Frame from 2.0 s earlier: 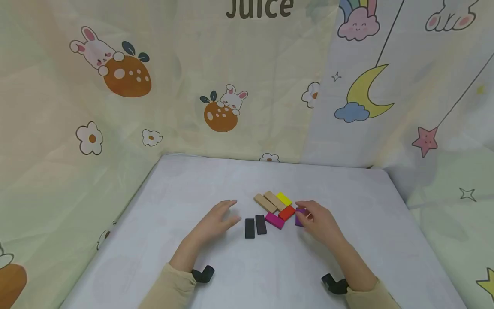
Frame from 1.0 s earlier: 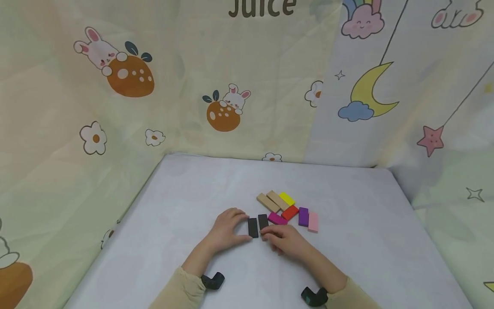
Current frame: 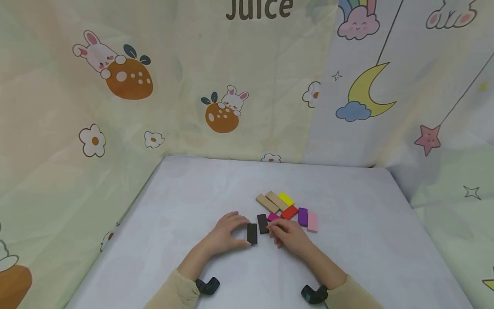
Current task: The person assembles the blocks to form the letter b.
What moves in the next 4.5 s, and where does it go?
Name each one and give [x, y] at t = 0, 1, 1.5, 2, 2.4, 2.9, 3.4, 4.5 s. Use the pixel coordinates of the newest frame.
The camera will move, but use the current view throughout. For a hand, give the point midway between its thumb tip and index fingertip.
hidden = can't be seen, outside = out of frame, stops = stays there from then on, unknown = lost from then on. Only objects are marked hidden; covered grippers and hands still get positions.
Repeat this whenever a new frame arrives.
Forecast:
black block: [262, 224] [262, 224] [262, 224] [262, 223] [262, 222] [262, 220] [255, 215] [253, 218]
natural wooden block: [267, 203] [263, 195] stops
magenta block: [274, 217] [272, 204] stops
right hand: [270, 231] [270, 217] [267, 218] [264, 222] [264, 222] [264, 219] [258, 216] [255, 219]

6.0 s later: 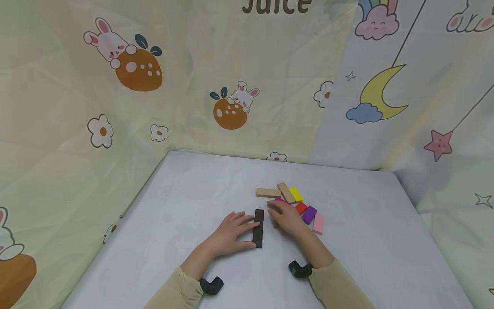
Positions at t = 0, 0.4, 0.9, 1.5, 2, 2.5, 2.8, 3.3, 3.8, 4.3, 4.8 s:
yellow block: [296, 194] [299, 190] [304, 187] stops
red block: [301, 209] [308, 205] [311, 202] stops
purple block: [309, 215] [313, 213] [316, 210] stops
right hand: [269, 208] [280, 202] [284, 193] [279, 197] [273, 195] [267, 194] [267, 195] [268, 195] [263, 198] stops

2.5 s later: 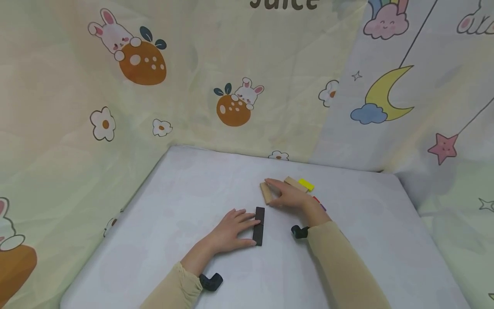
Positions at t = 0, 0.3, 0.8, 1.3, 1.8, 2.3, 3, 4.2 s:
natural wooden block: [296, 184] [296, 184] [296, 184] [296, 184] [296, 184] [296, 184] [296, 184] [284, 188]
magenta block: [294, 194] [294, 194] [294, 194] [294, 194] [294, 194] [294, 194] [294, 194] [309, 197]
right hand: [269, 193] [269, 193] [270, 194] [265, 197] [265, 198] [265, 198] [278, 192] [284, 188]

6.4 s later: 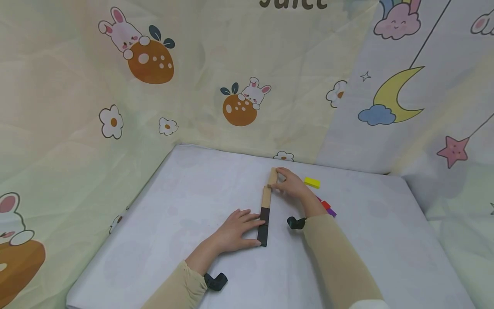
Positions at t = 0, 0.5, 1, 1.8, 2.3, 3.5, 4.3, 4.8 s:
magenta block: [320, 200] [320, 200] [320, 200] [320, 200] [320, 200] [309, 196] [299, 194] [286, 192]
red block: [326, 205] [326, 205] [326, 205] [326, 205] [326, 205] [337, 205] stops
purple block: [332, 212] [332, 212] [332, 212] [332, 212] [332, 212] [343, 218] [339, 218] [339, 218]
right hand: [275, 177] [273, 176] [272, 177] [272, 177] [283, 183] [312, 197] [302, 196] [289, 194]

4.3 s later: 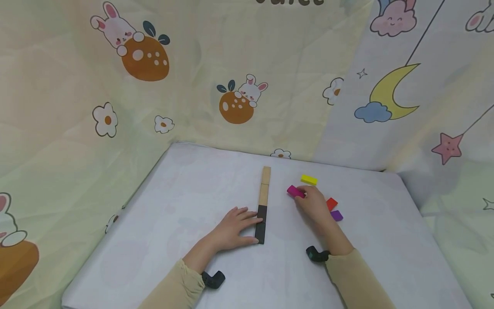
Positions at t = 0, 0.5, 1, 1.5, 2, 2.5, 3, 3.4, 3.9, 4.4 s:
magenta block: [296, 191] [283, 189] [279, 191] stops
right hand: [299, 194] [286, 192] [281, 192] [279, 192] [279, 192] [280, 190] [306, 182] [315, 180] [314, 181] [311, 181]

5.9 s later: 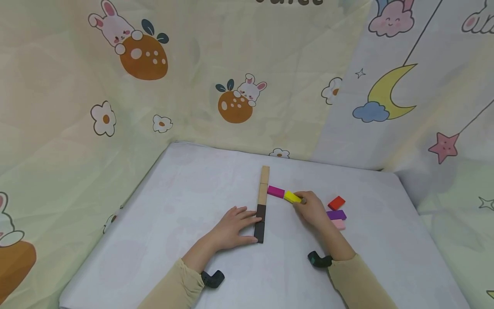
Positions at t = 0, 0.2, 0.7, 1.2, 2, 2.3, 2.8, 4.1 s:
light pink block: [339, 224] [339, 224] [339, 224] [339, 224] [339, 224] [337, 224] [335, 225] [323, 232]
right hand: [297, 200] [297, 200] [296, 200] [296, 200] [303, 202] [318, 215] [347, 223] [334, 235]

